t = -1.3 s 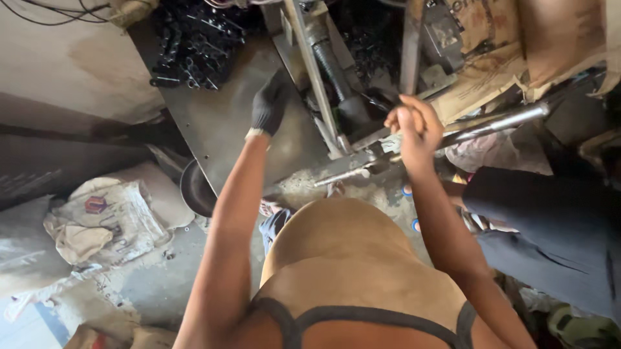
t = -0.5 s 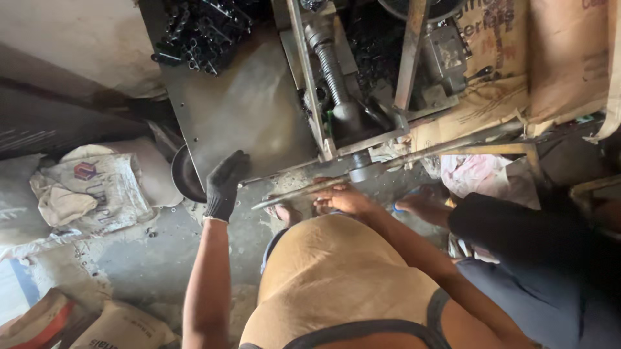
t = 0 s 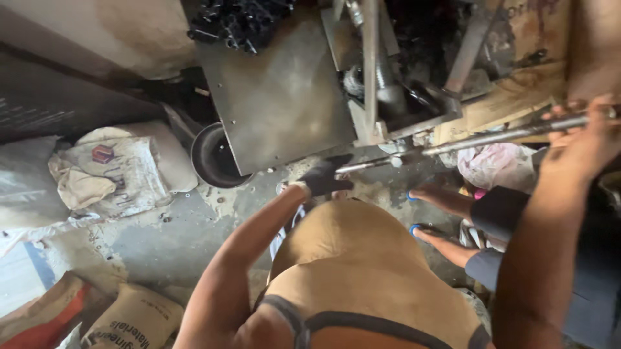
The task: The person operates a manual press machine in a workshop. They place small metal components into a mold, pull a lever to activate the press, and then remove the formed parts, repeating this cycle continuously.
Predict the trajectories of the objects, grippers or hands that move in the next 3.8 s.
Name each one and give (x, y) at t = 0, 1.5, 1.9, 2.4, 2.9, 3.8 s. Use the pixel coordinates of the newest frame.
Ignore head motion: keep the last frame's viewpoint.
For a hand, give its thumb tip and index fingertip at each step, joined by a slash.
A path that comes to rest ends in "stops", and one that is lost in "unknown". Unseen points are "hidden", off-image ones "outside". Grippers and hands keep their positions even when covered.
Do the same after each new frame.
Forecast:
long steel handle bar: (446, 148) (398, 156) (395, 163) (395, 167) (401, 168) (407, 167)
left hand: (350, 187)/(349, 156) (342, 187)/(331, 183) (344, 188)/(341, 187) (352, 192)/(343, 190) (365, 194)/(351, 195) (370, 192)/(357, 195)
right hand: (593, 108)/(599, 104) (521, 100)/(518, 106) (551, 61)/(557, 48) (507, 27)/(509, 17) (508, 25)/(508, 22) (507, 22)/(505, 22)

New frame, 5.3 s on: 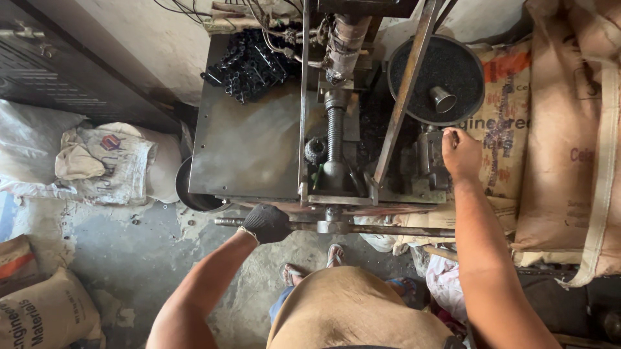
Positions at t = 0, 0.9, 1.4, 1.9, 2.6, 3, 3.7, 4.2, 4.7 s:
long steel handle bar: (336, 227) (342, 234) (342, 215) (347, 213) (353, 225) (350, 235) (356, 229) (352, 237) (351, 236)
small black-knobbed switch lever: hidden hidden (463, 172) (470, 178) (469, 173) (476, 177) stops
left hand: (290, 227)/(280, 228) (291, 226)/(282, 228) (291, 219)/(285, 217) (294, 217)/(290, 214) (258, 216)/(250, 215) stops
right hand: (447, 130)/(448, 128) (471, 131)/(466, 124) (454, 159)/(458, 160) (465, 171)/(462, 168) (467, 160)/(464, 153) (369, 79)/(371, 78) (371, 79)/(377, 72) (353, 84)/(356, 76) (350, 86)/(353, 76)

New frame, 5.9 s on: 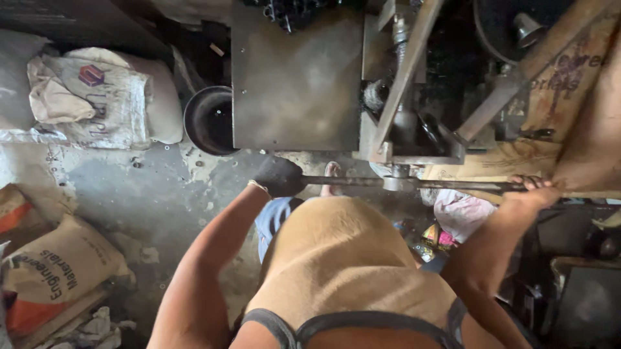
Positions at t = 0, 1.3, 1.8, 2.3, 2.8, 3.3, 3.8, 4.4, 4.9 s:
long steel handle bar: (404, 183) (396, 185) (426, 183) stops
grooved metal mold half: hidden hidden hidden (404, 5) (366, 3) (285, 87) (274, 113) (303, 83) (311, 111)
metal mold half with six cavities: hidden hidden hidden (398, 19) (357, 19) (281, 103) (282, 123) (310, 103) (316, 124)
left hand: (302, 183)/(292, 183) (289, 146)/(292, 138) (314, 112)/(315, 101) (379, 5)/outside (369, 18)/outside (280, 105)/(266, 74) (281, 138)/(260, 84) (312, 101)/(304, 62) (311, 127)/(327, 76)
right hand: (576, 173)/(556, 181) (509, 178)/(488, 175) (525, 129)/(516, 126) (418, 23)/(416, 16) (396, 18)/(401, 14) (418, 19)/(422, 17) (437, 66)/(433, 65) (414, 119)/(400, 128) (410, 119)/(406, 117)

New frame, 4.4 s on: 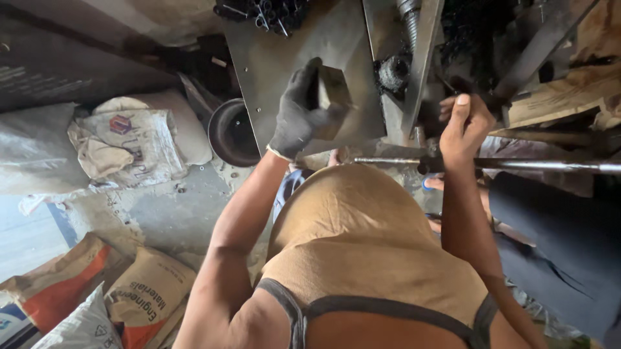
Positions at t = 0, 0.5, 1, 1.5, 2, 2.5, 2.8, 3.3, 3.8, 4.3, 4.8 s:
grooved metal mold half: (330, 89) (342, 110) (295, 124) (291, 117) (294, 115) (296, 117) (289, 117) (302, 116) (332, 49) outside outside
metal mold half with six cavities: (337, 99) (346, 115) (329, 100) (329, 100) (329, 100) (330, 101) (316, 109) (315, 114) (343, 55) outside outside
black molded ring cluster: hidden hidden (324, 108) (334, 77) (315, 0) (314, 5) (314, 5) (314, 5) (314, 5) hidden hidden
thin metal pick: (446, 84) (445, 86) hidden hidden hidden hidden hidden hidden (447, 87) (447, 75) (445, 72)
left hand: (345, 108)/(324, 66) (346, 125)/(350, 69) (309, 141)/(278, 92) (304, 148)/(259, 99) (303, 147)/(264, 98) (307, 142)/(270, 99) (301, 143)/(271, 97) (306, 150)/(286, 104) (344, 70)/(320, 48) (366, 12)/outside outside
right hand: (463, 94)/(446, 104) (456, 93)/(450, 91) (359, 116)/(360, 107) (355, 69)/(359, 74) outside (356, 109)/(322, 77) (336, 135)/(310, 98) (338, 123)/(337, 88) (452, 102)/(463, 83) (442, 91)/(449, 83) (440, 89)/(447, 87)

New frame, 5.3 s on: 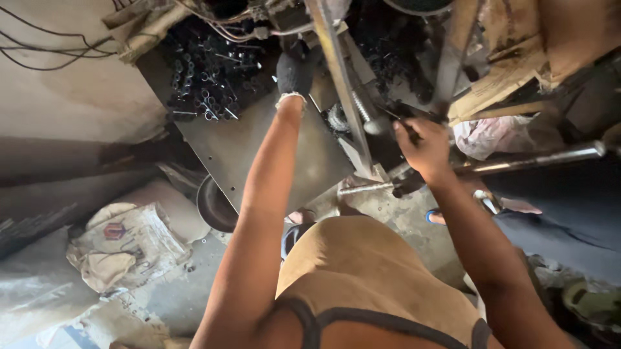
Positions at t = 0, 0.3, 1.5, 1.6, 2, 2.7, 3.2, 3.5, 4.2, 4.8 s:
long steel handle bar: (466, 170) (466, 170) (445, 157) (451, 162) (444, 162) (409, 169) (405, 173) (395, 177) (389, 177) (398, 179)
left hand: (320, 49)/(308, 47) (310, 57)/(299, 45) (304, 211)/(304, 200) (327, 212)/(325, 196) (356, 210)/(350, 196) (322, 224)/(304, 219) (356, 213)/(350, 215) (354, 212)/(352, 212) (357, 219)/(355, 215) (372, 216)/(360, 218)
right hand: (396, 124)/(402, 124) (400, 111)/(402, 102) (477, 151)/(470, 152) (525, 138)/(525, 137) (580, 89)/(578, 91) (523, 91)/(512, 91) (519, 86)/(512, 85) (536, 77)/(530, 75) (469, 25)/(469, 23) (473, 30)/(469, 24)

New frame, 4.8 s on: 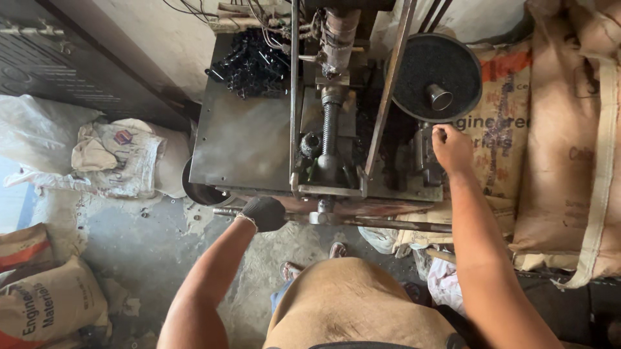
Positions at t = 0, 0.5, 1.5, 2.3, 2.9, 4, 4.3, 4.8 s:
left hand: (284, 220)/(276, 218) (285, 216)/(279, 216) (289, 216)/(280, 217) (287, 219)/(280, 219) (291, 219)/(284, 219) stops
right hand: (435, 130)/(436, 126) (437, 126)/(437, 123) (442, 126)/(442, 121) (445, 128)/(444, 124) (457, 125)/(454, 119) (459, 185)/(463, 171) (456, 182)/(461, 168) (456, 178)/(468, 169)

